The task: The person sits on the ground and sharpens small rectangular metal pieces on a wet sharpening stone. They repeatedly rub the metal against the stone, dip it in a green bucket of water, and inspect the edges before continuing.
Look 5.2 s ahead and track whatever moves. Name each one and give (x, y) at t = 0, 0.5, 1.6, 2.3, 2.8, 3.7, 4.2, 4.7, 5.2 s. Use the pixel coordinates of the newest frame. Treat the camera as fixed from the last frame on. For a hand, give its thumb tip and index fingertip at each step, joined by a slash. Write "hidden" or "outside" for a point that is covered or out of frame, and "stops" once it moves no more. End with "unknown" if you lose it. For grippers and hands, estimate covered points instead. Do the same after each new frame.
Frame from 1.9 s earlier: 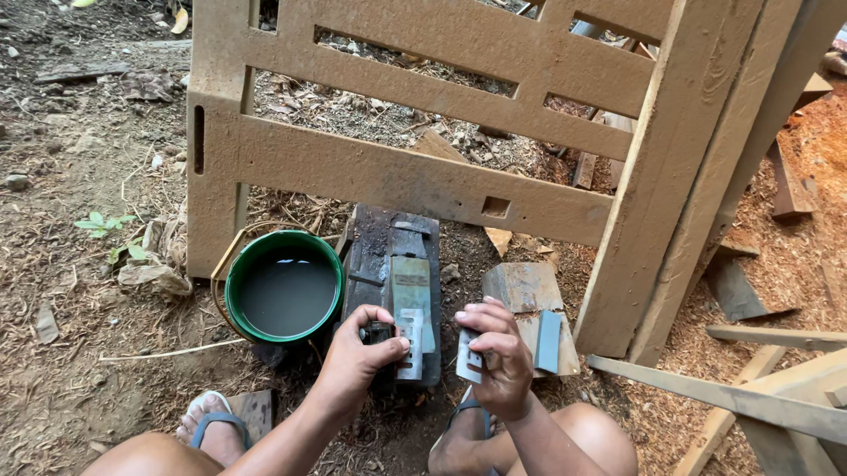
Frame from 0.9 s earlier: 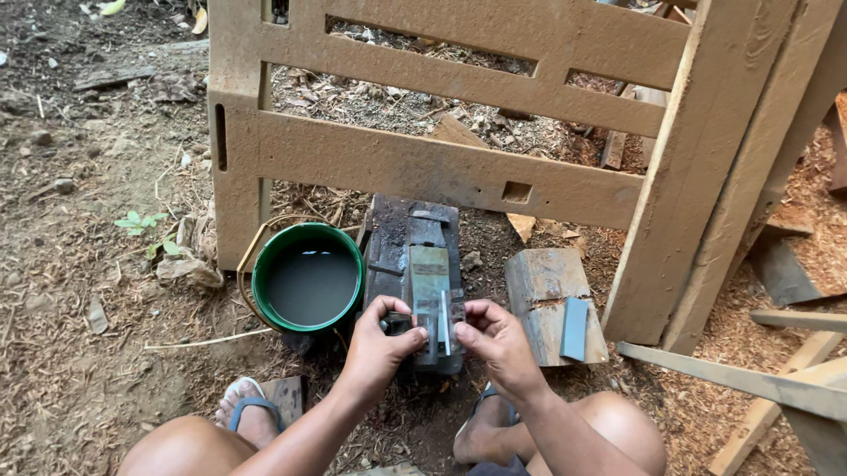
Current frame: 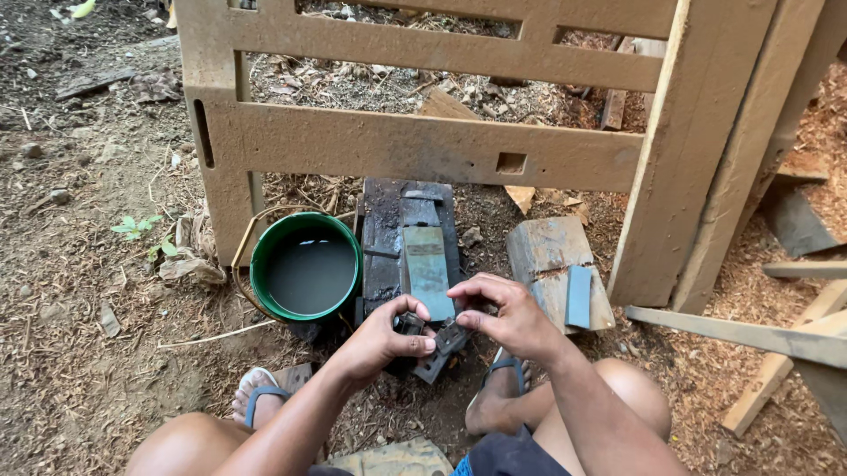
black blade holder with wing nuts: (421, 338) (429, 339) (419, 330) (370, 321) (286, 266) (231, 274) (232, 271) (252, 277) (365, 306)
slotted steel planer blade: (453, 336) (457, 337) hidden (440, 310) (404, 289) (312, 217) (349, 246) (392, 279) (439, 316)
slotted steel planer blade: (435, 357) (441, 360) (434, 337) (436, 314) hidden hidden hidden hidden hidden
left hand: (433, 346)/(425, 321) (437, 345)/(428, 318) (431, 324)/(417, 305) (375, 314)/(367, 289) (286, 259)/(272, 232) (231, 264)/(207, 237) (230, 264)/(204, 240) (253, 271)/(226, 247) (359, 296)/(356, 271)
right hand: (462, 321)/(455, 296) (456, 332)/(444, 299) (420, 362)/(412, 300) (455, 291)/(441, 301) (385, 288)/(380, 292) (303, 232)/(303, 233) (353, 249)/(350, 241) (340, 265)/(353, 265) (431, 280)/(414, 282)

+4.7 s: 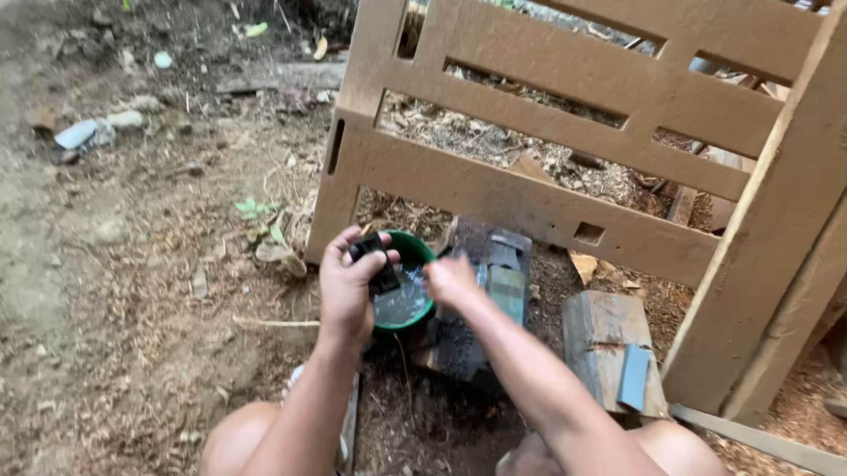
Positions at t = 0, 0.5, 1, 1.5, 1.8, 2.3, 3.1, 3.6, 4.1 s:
black blade holder with wing nuts: (375, 263) (454, 315) (478, 301) (499, 303) (495, 291) (489, 291) (493, 295) stops
slotted steel planer blade: (467, 302) (506, 348) (523, 323) (533, 322) (540, 332) (525, 322) (539, 324) (551, 330) (529, 326)
left hand: (379, 257)/(360, 233) (455, 305)/(452, 284) (486, 321)/(484, 288) (500, 312)/(499, 292) (495, 300)/(495, 280) (492, 301)/(492, 281) (494, 304)/(494, 283) stops
right hand: (422, 278)/(432, 282) (506, 312)/(488, 311) (515, 318)/(506, 315) (514, 321)/(518, 310) (530, 317)/(534, 289) (516, 321)/(512, 296) (531, 319)/(528, 300) (534, 311)/(533, 292) (517, 319)/(511, 306)

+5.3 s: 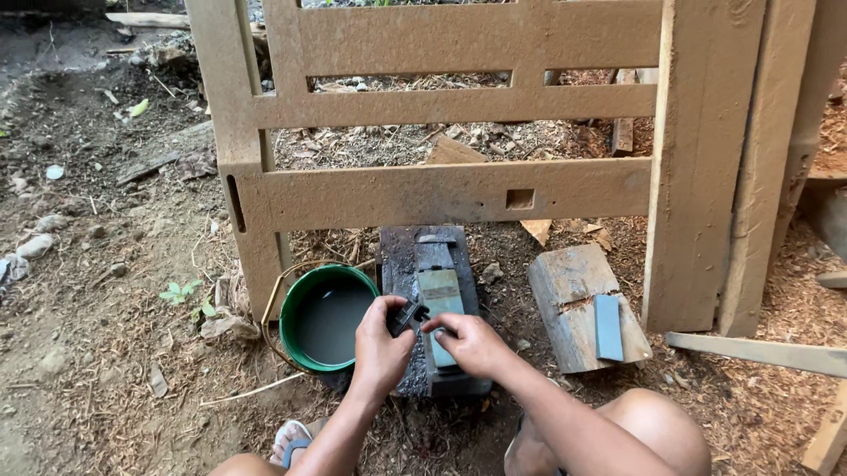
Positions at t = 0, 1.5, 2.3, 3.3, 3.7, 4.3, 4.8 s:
slotted steel planer blade: (445, 333) (454, 327) (470, 321) (479, 330) (472, 319) (471, 333) (470, 331)
right hand: (433, 335)/(421, 325) (434, 330)/(436, 330) (451, 317)/(445, 301) (460, 321)/(453, 293) (452, 332)/(438, 317) (453, 323)/(446, 296) (451, 324)/(442, 301)

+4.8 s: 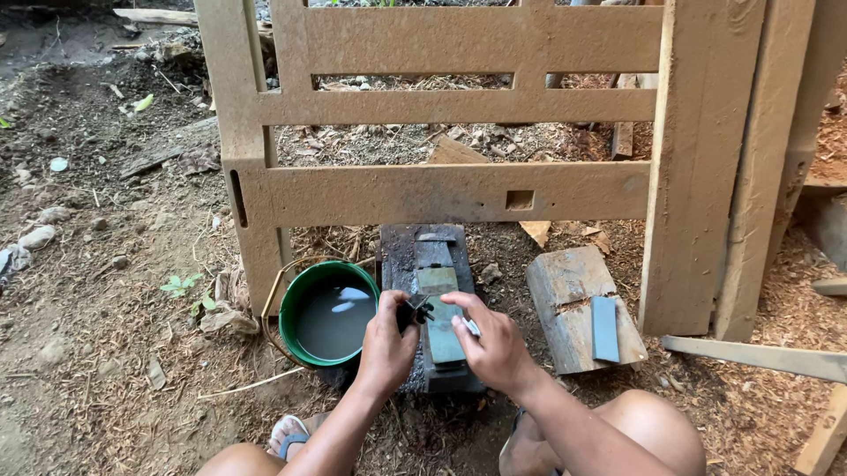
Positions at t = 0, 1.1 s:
black blade holder with wing nuts: (412, 312) (438, 328)
slotted steel planer blade: (470, 325) (476, 344)
left hand: (411, 319)/(405, 296) (442, 342)/(435, 314)
right hand: (452, 318)/(443, 296) (450, 315)/(453, 330)

